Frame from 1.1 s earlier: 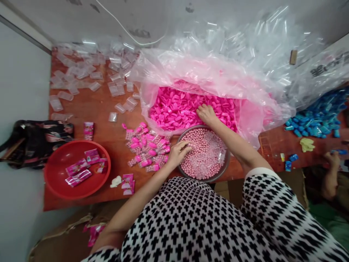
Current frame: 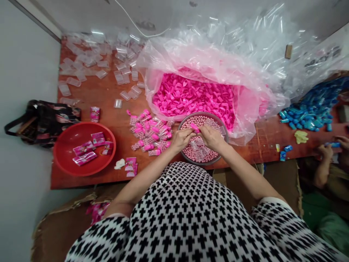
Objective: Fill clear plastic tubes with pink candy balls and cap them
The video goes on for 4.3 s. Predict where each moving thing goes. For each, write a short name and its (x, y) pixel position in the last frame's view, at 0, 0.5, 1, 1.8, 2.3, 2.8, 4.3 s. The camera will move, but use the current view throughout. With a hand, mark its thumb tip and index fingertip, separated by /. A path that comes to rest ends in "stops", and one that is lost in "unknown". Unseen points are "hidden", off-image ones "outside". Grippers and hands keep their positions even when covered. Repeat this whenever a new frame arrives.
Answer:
clear plastic tube: hidden hidden hidden (207, 129) (203, 128) (196, 131) (196, 135)
left hand: (196, 134)/(196, 135) (196, 138)/(194, 142) (195, 131)/(194, 131) (168, 131)/(168, 126) (194, 132)/(196, 130) (183, 130)/(184, 127) (196, 136)/(199, 135)
right hand: (198, 134)/(196, 131) (195, 138)/(187, 130) (191, 136)/(193, 120) (207, 127)/(206, 126) (202, 126)/(204, 123) (198, 130)/(195, 131) (198, 139)/(195, 137)

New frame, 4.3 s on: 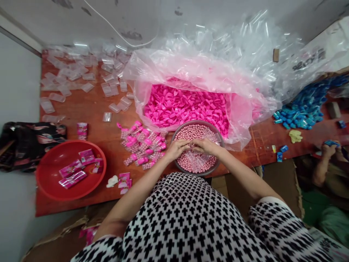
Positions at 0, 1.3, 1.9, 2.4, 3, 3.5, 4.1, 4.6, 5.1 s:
clear plastic tube: (191, 146) (174, 133) (174, 129) (181, 142) (187, 148) (184, 144) (181, 144) (181, 145) (145, 143)
pink plastic cap: hidden hidden (179, 110) (182, 137) (191, 148) (185, 137) (181, 137) (181, 139) (150, 137)
left hand: (191, 147)/(195, 145) (176, 135)/(178, 133) (175, 130)/(177, 127) (184, 143)/(186, 141) (190, 150)/(190, 150) (186, 143)/(187, 141) (185, 142)/(185, 145) (185, 143)/(187, 144) (155, 142)/(152, 136)
right hand: (193, 150)/(191, 147) (176, 96)/(173, 94) (179, 111)/(178, 108) (186, 142)/(188, 141) (190, 150)/(181, 141) (183, 149)/(184, 132) (182, 149)/(182, 132) (185, 145)/(185, 137) (191, 153)/(192, 145)

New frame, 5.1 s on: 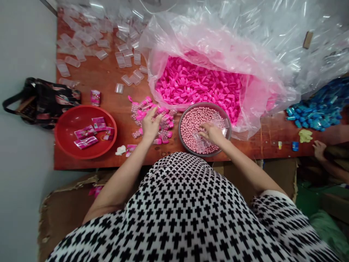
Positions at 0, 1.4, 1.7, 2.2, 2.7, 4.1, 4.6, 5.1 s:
clear plastic tube: (200, 134) (200, 124) (202, 125) (193, 121) (192, 114) hidden (197, 121) (181, 115)
pink plastic cap: hidden hidden hidden hidden hidden hidden (199, 115) (185, 110)
left hand: (164, 115)/(162, 109) (198, 124)/(199, 121) (200, 127)/(201, 122) (197, 121)/(198, 119) (195, 114)/(195, 112) (199, 127)/(199, 130) (200, 119)/(200, 117) (184, 114)/(184, 111)
right hand: (198, 132)/(199, 125) (202, 126)/(202, 118) (203, 128)/(200, 125) (208, 112)/(208, 109) (209, 72)/(205, 74) (198, 128)/(191, 116) (196, 124)/(200, 111) (193, 123)/(198, 107)

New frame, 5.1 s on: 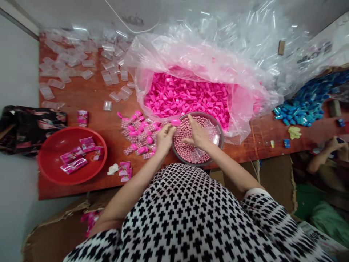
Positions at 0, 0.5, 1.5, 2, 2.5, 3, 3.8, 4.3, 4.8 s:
clear plastic tube: hidden (206, 125) (193, 132) (185, 132) (188, 130) (188, 131) (190, 121) (195, 132) (193, 134)
pink plastic cap: hidden hidden hidden hidden hidden hidden (196, 119) (203, 127) (197, 130)
left hand: (175, 127)/(175, 124) (177, 135)/(178, 130) (191, 134)/(192, 130) (189, 133)/(187, 129) (193, 131)/(190, 128) (193, 131)/(191, 128) (194, 123)/(192, 121) (199, 139)/(196, 134) (196, 136)/(193, 133)
right hand: (185, 135)/(188, 118) (205, 123)/(204, 122) (195, 135)/(193, 129) (201, 130)/(200, 127) (222, 98)/(221, 97) (218, 93)/(216, 93) (198, 126)/(197, 121) (206, 134)/(205, 128) (200, 135)/(200, 130)

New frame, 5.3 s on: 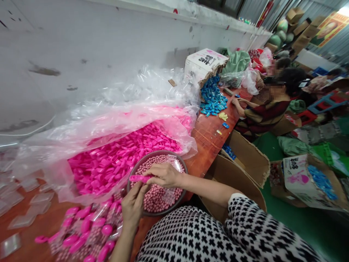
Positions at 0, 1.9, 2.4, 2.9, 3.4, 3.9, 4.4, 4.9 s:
pink plastic cap: (140, 178) (121, 194) hidden hidden hidden hidden hidden hidden
clear plastic tube: hidden hidden hidden (163, 163) (154, 175) (142, 186) (144, 182) (148, 181)
right hand: (144, 182)/(143, 177) (131, 209)/(122, 186) (156, 149)/(154, 147) (161, 163)/(162, 163) (156, 176)/(153, 171) (151, 166)/(149, 165) (149, 176)/(146, 176) (151, 182)/(145, 181)

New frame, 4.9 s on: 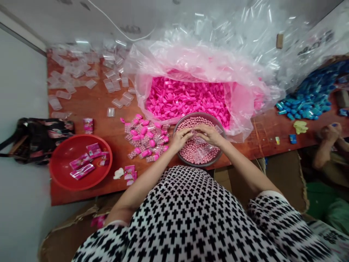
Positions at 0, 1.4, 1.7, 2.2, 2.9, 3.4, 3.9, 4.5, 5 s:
clear plastic tube: (194, 133) (179, 128) (181, 118) (199, 128) (202, 138) (200, 146) (201, 142) (197, 151) (191, 142)
pink plastic cap: hidden hidden (199, 108) (203, 128) (209, 136) (205, 146) (208, 139) (200, 149) (195, 138)
left hand: (192, 134)/(194, 129) (182, 128)/(182, 125) (183, 122)/(182, 121) (201, 129)/(199, 127) (202, 142)/(202, 137) (202, 148)/(205, 145) unknown
right hand: (196, 135)/(192, 131) (196, 106)/(194, 107) (200, 109)/(197, 111) (202, 131)/(199, 125) (209, 139)/(207, 132) (204, 150)/(204, 145) (211, 154)/(208, 141) (201, 150)/(198, 147) (197, 134)/(191, 135)

